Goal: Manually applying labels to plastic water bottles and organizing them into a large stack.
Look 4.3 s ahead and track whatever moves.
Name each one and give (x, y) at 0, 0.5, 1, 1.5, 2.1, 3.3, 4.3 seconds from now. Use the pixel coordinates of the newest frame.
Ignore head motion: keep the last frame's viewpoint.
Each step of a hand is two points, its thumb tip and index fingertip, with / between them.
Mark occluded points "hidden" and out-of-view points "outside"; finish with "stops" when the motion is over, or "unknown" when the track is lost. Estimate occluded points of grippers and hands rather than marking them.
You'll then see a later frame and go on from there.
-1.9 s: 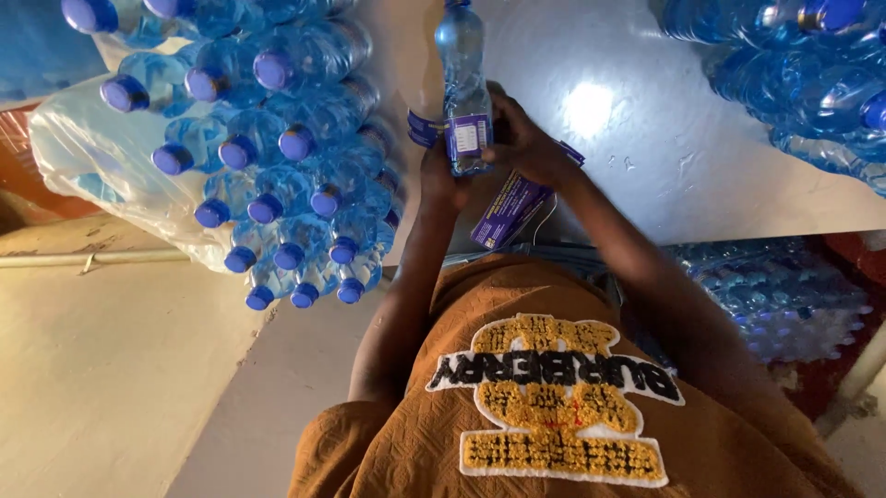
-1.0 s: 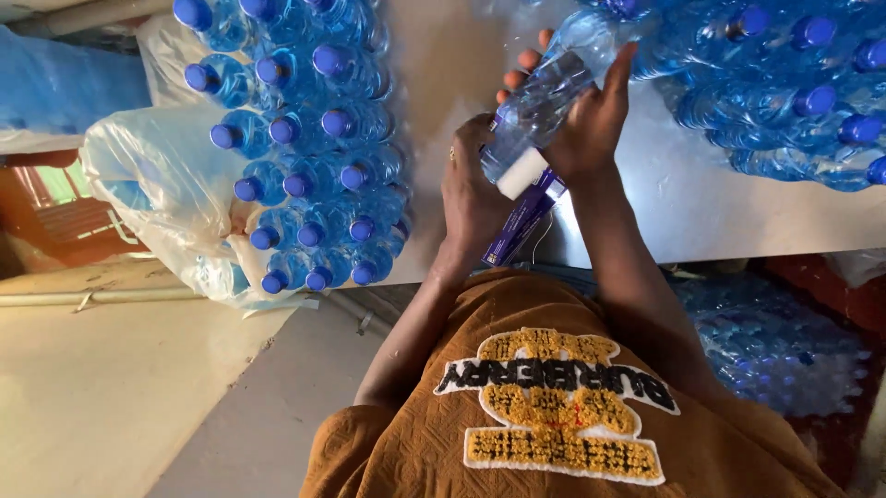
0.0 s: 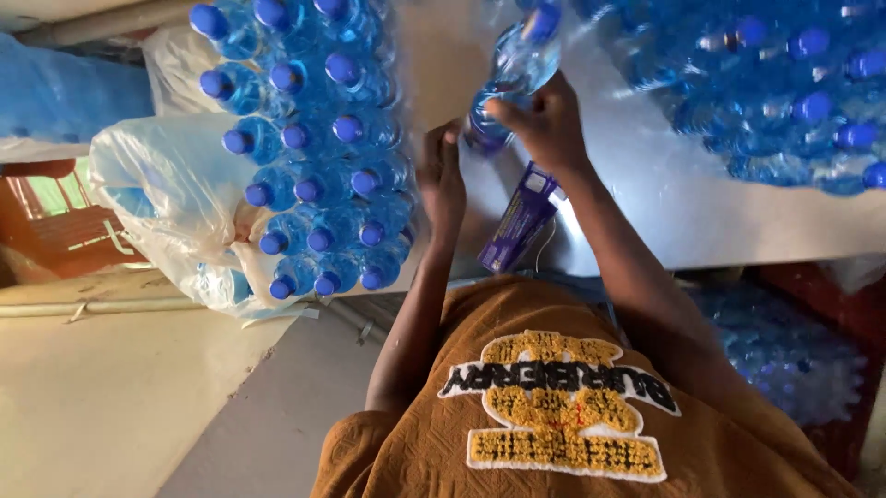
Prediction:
purple bottle label: hidden hidden hidden (516, 220) (623, 198) (748, 266) hidden
white label backing strip: hidden hidden hidden hidden (623, 198) (745, 268) outside
left hand: (448, 137)/(458, 128) (453, 155)/(456, 151) (477, 167)/(474, 163) (515, 174)/(511, 164) (632, 173)/(620, 159) (736, 271)/(723, 249) (638, 318)/(628, 306)
right hand: (489, 105)/(505, 85) (389, 14)/outside (443, 39)/outside (547, 171)/(550, 167) (659, 207)/(661, 190) (762, 304)/(768, 303) outside

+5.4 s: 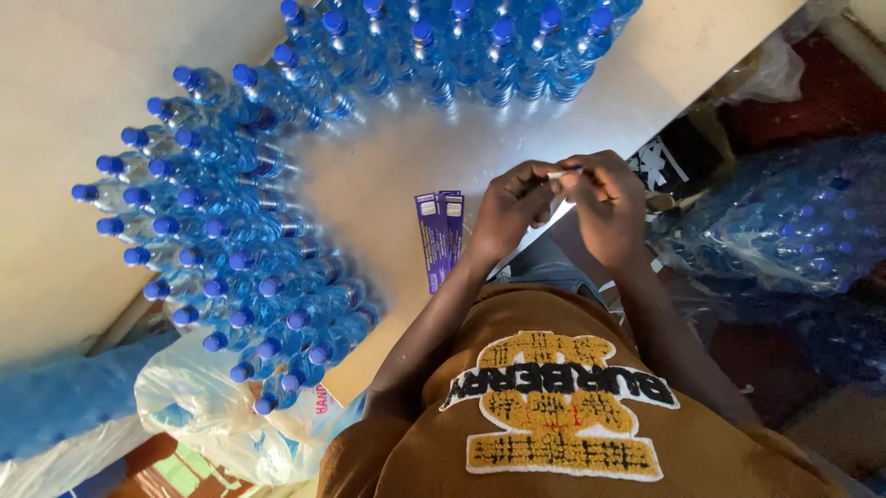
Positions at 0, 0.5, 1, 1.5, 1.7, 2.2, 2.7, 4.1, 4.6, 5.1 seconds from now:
blue plastic water bottle: hidden hidden hidden (383, 131) (358, 164) (367, 163) (360, 159) (360, 189) (338, 166) (343, 128)
purple bottle label: (562, 176) (420, 106) (536, 151) (442, 176) (392, 196) (385, 194) (380, 189) (373, 211) (336, 207) (350, 187)
left hand: (549, 181)/(557, 172) (454, 160)/(446, 150) (482, 142)/(444, 118) (396, 125)/(390, 141) (364, 163)/(368, 176) (384, 193)/(382, 204) (368, 182)/(376, 195) (392, 231)/(386, 221) (326, 202)/(322, 205) (369, 186)/(327, 173)
right hand: (573, 169)/(570, 161) (606, 252)/(611, 246) (584, 174)/(592, 179) (477, 149)/(485, 150) (421, 164)/(425, 161) (395, 160)/(404, 159) (397, 158)/(404, 156) (352, 170)/(353, 181) (330, 160)/(329, 164) (376, 70)/(315, 101)

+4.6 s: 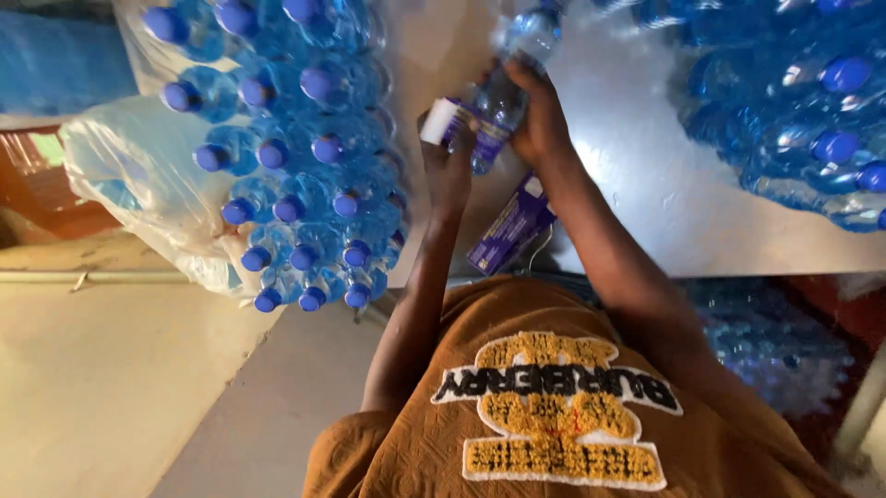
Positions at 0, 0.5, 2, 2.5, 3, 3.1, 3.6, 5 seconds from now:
blue plastic water bottle: (512, 83) (627, 143) hidden hidden hidden hidden hidden hidden
purple bottle label: (471, 130) (559, 206) hidden hidden hidden hidden hidden hidden
purple bottle label: hidden hidden hidden (506, 224) (554, 225) (580, 218) (668, 237) (706, 239)
white label backing strip: hidden hidden hidden hidden (543, 181) (563, 167) (697, 200) (675, 178)
left hand: (473, 128)/(452, 106) (579, 223)/(546, 163) (465, 181)/(473, 170) (488, 175)/(494, 166) (581, 178)/(574, 159) (595, 185)/(583, 168) (660, 216)/(644, 206) (684, 223)/(686, 220)
right hand: (509, 68)/(499, 64) (747, 121)/(638, 86) outside (536, 176)/(543, 172) (631, 213)/(628, 193) (631, 219)/(629, 203) (752, 289)/(757, 296) (690, 330)/(682, 336)

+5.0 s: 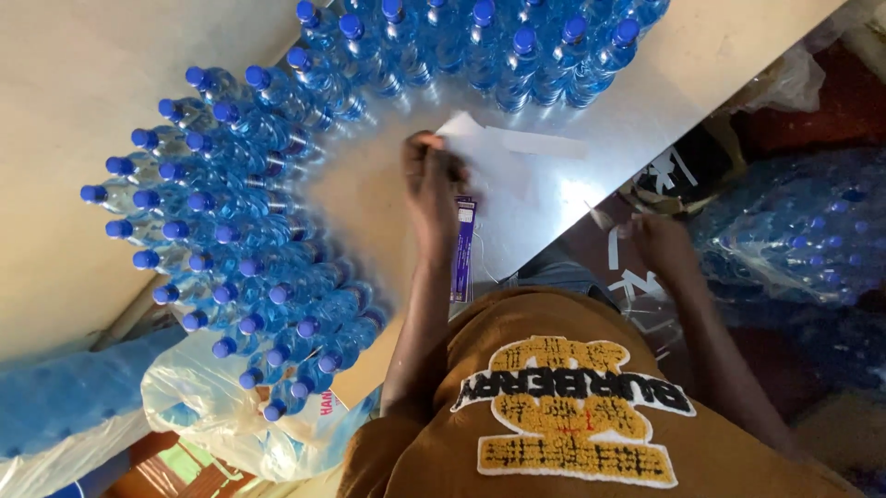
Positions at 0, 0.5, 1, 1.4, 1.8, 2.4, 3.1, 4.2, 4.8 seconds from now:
blue plastic water bottle: hidden hidden (340, 90) (375, 186) (377, 183) (383, 180) (382, 193) (346, 188) (351, 160)
purple bottle label: (464, 144) (478, 125) (458, 146) (401, 214) (386, 224) (395, 218) (396, 220) (353, 221) (349, 224)
left hand: (439, 146)/(439, 143) (522, 189)/(513, 178) (357, 84)/(324, 78) (385, 189)/(374, 200) (390, 216)/(394, 226) (390, 211)/(391, 215) (383, 225)/(382, 228) (346, 222)/(342, 226) (366, 214)/(336, 210)
right hand: (634, 228)/(638, 238) (520, 168)/(528, 165) (523, 170)/(523, 163) (426, 174)/(434, 170) (410, 186)/(416, 186) (424, 189)/(428, 189) (400, 195)/(408, 196) (339, 193)/(343, 188) (380, 110)/(333, 135)

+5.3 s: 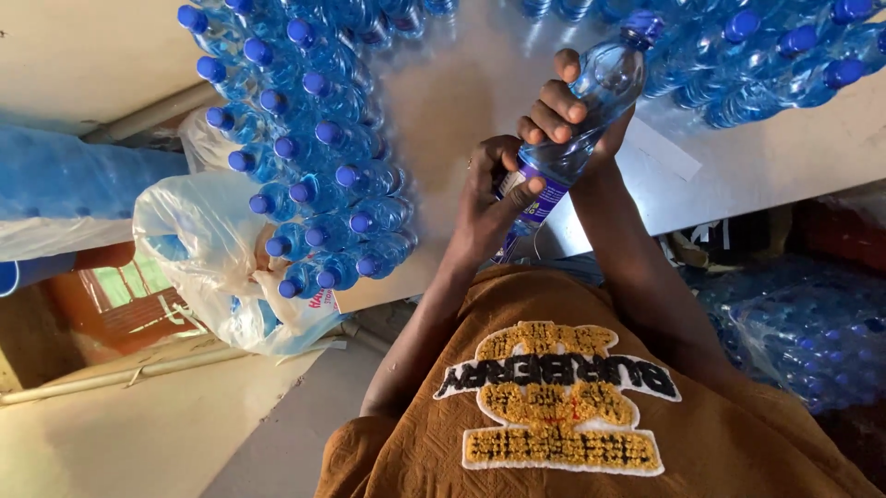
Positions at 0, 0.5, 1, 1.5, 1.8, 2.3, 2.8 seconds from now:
blue plastic water bottle: (581, 113) (512, 108) (371, 44) hidden hidden hidden hidden
purple bottle label: (534, 190) (481, 162) hidden hidden hidden hidden hidden
purple bottle label: hidden hidden hidden (493, 199) (496, 205) (555, 168) (647, 163)
white label backing strip: hidden hidden hidden hidden hidden (557, 164) (780, 189)
left hand: (533, 181)/(513, 168) (435, 144)/(442, 140) (434, 164)/(435, 155) (457, 165)/(456, 163) (465, 144)/(471, 139) (575, 137)/(568, 122) (638, 168)/(631, 168)
right hand: (628, 78)/(573, 80) (499, 121)/(493, 105) (359, 64)/(372, 46) (479, 154)/(492, 142) (498, 155)/(498, 154) (578, 147)/(572, 148) (796, 229)/(770, 235)

